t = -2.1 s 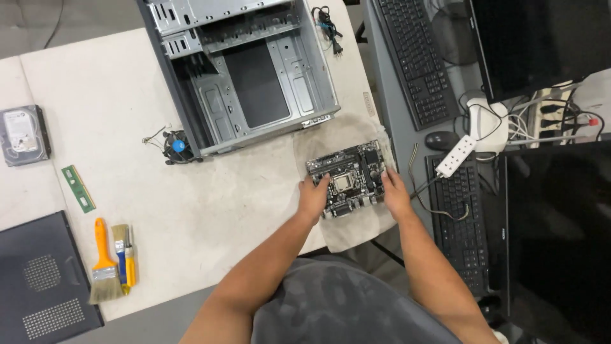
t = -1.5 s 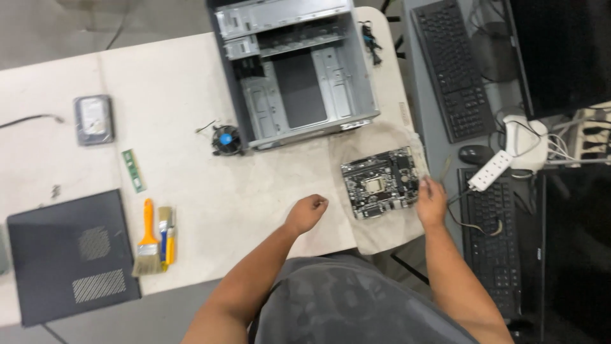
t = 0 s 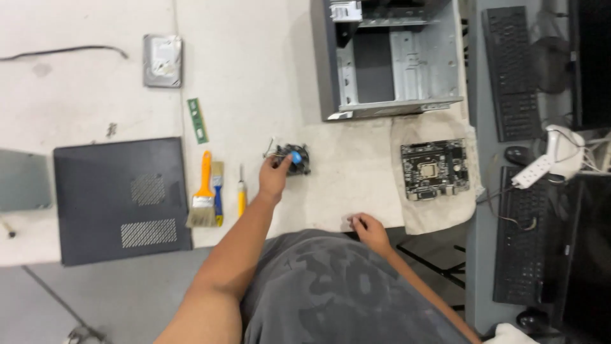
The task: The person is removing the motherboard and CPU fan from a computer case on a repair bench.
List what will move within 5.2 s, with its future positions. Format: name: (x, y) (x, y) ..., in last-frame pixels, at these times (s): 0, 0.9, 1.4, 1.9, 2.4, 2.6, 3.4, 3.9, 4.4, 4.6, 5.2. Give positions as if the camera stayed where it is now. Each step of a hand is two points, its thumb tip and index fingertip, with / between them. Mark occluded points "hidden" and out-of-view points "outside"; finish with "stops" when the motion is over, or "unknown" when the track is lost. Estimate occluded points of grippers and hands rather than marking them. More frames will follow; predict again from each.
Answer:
black CPU fan: (294, 159) (327, 211) (332, 205) (313, 196) (309, 195) (314, 198) (315, 201) (315, 206) (317, 210) stops
round finned aluminium heatsink: hidden (324, 210) (328, 203) (310, 193) (306, 193) (312, 197) (314, 200) (313, 204) (314, 208) stops
left hand: (292, 153)/(279, 155) (343, 221)/(323, 188) (336, 219)/(322, 179) (322, 211)/(295, 164) (319, 208)/(292, 163) (319, 215)/(306, 170) (322, 218)/(308, 185) (319, 224)/(310, 188) (320, 229)/(316, 191) (321, 229)/(316, 192) (322, 229)/(322, 189)
right hand: (353, 217)/(349, 219) (331, 200)/(323, 182) (330, 205)/(331, 181) (327, 195)/(330, 188) (343, 186)/(345, 187) (324, 189)/(325, 185) (325, 193)/(326, 193) (326, 200)/(323, 196) (329, 203)/(328, 198) stops

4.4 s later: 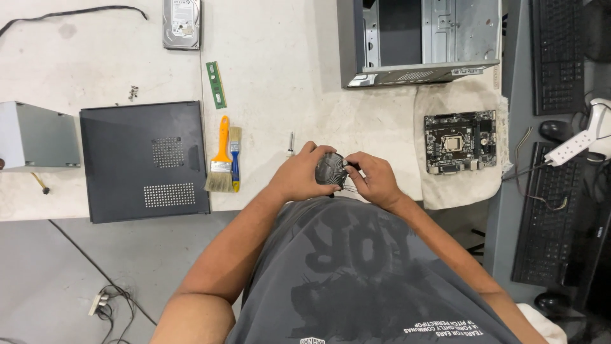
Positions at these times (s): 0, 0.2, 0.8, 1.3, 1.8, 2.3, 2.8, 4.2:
black CPU fan: (333, 171) (333, 173) (336, 170) (343, 173) (344, 179) (343, 183) (326, 132) (331, 160)
round finned aluminium heatsink: (330, 170) (330, 172) (333, 169) (340, 172) (341, 179) (340, 182) (317, 127) (323, 160)
left hand: (336, 189)/(333, 152) (337, 190)/(333, 153) (337, 189)/(339, 149) (328, 199)/(346, 142) (347, 210)/(345, 156) (346, 212)/(345, 158) (334, 133)/(306, 122) (340, 155)/(316, 155)
right hand: (346, 166)/(345, 161) (346, 167)/(346, 162) (349, 167)/(350, 161) (357, 154)/(352, 150) (352, 157)/(351, 159) (355, 157)/(351, 156) (341, 159)/(348, 151) (335, 183)/(340, 186)

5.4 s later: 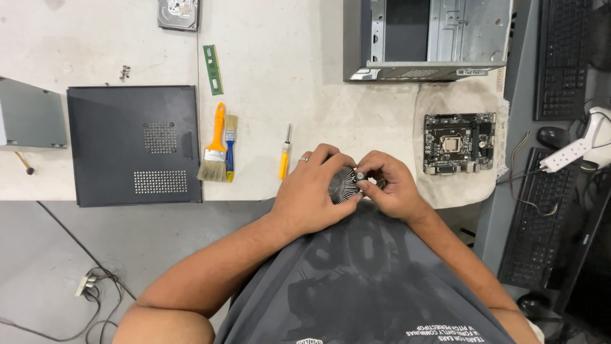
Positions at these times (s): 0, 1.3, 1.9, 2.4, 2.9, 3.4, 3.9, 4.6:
black CPU fan: (347, 185) (344, 197) (332, 163) (343, 170) (341, 180) (339, 182) (353, 192) (351, 205)
round finned aluminium heatsink: (343, 185) (341, 197) (328, 163) (338, 171) (338, 181) (335, 184) (349, 192) (348, 205)
left hand: (358, 199)/(351, 169) (357, 212)/(350, 184) (343, 144)/(328, 136) (359, 208)/(325, 149) (360, 204)/(328, 162) (358, 205)/(325, 163) (359, 222)/(341, 161) (356, 234)/(352, 175)
right hand: (358, 181)/(359, 171) (358, 199)/(362, 195) (345, 202)/(353, 174) (355, 180)/(357, 169) (358, 192)/(362, 181) (357, 194)/(359, 184) (371, 174)/(362, 154) (367, 180)/(358, 173)

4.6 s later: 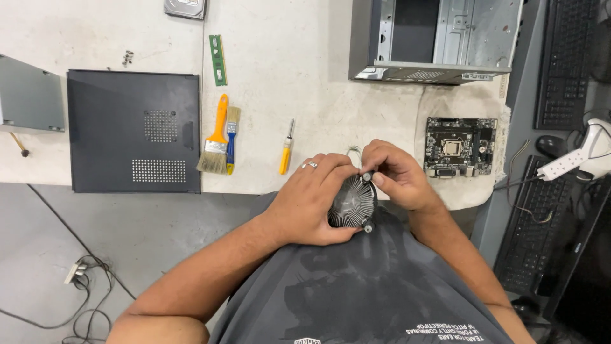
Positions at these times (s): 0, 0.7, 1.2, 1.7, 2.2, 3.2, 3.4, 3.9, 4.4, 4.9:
black CPU fan: (354, 202) (361, 199) (358, 205) (348, 184) (344, 184) (346, 186) (345, 193) (342, 194) (349, 197) (348, 198)
round finned aluminium heatsink: (351, 202) (358, 199) (355, 205) (344, 185) (342, 185) (346, 184) (346, 193) (345, 192) (351, 197) (349, 198)
left hand: (358, 231)/(357, 171) (360, 226)/(363, 165) (354, 235)/(358, 176) (357, 215)/(338, 158) (362, 209)/(334, 157) (328, 179)/(331, 164) (327, 178)/(329, 166) (325, 175)/(328, 169) (332, 177)/(333, 172) (336, 182)/(345, 175)
right hand: (372, 178)/(362, 170) (374, 177)/(371, 171) (371, 183)/(368, 179) (377, 173)/(371, 150) (363, 202)/(367, 195) (343, 217)/(354, 154) (340, 219)/(337, 161) (347, 219)/(339, 165) (349, 221)/(344, 170) (347, 221)/(346, 171)

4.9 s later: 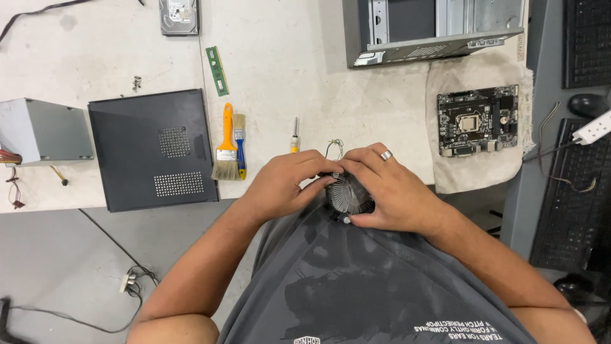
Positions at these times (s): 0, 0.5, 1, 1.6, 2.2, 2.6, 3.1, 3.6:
black CPU fan: (347, 193) (349, 193) (353, 191) (343, 189) (346, 191) (341, 190) (347, 173) (282, 164)
round finned aluminium heatsink: (348, 192) (351, 192) (356, 189) (347, 187) (352, 190) (354, 195) (366, 187) (324, 112)
left hand: (331, 179)/(340, 170) (334, 177)/(339, 168) (338, 171)/(344, 160) (348, 219)/(326, 169) (342, 215)/(331, 169) (339, 215)/(329, 167) (333, 199)/(326, 154) (272, 181)/(268, 163)
right hand: (352, 216)/(343, 166) (354, 219)/(348, 167) (355, 219)/(351, 164) (348, 220)/(343, 160) (345, 216)/(350, 161) (345, 219)/(350, 167) (354, 215)/(372, 146) (314, 124)/(326, 91)

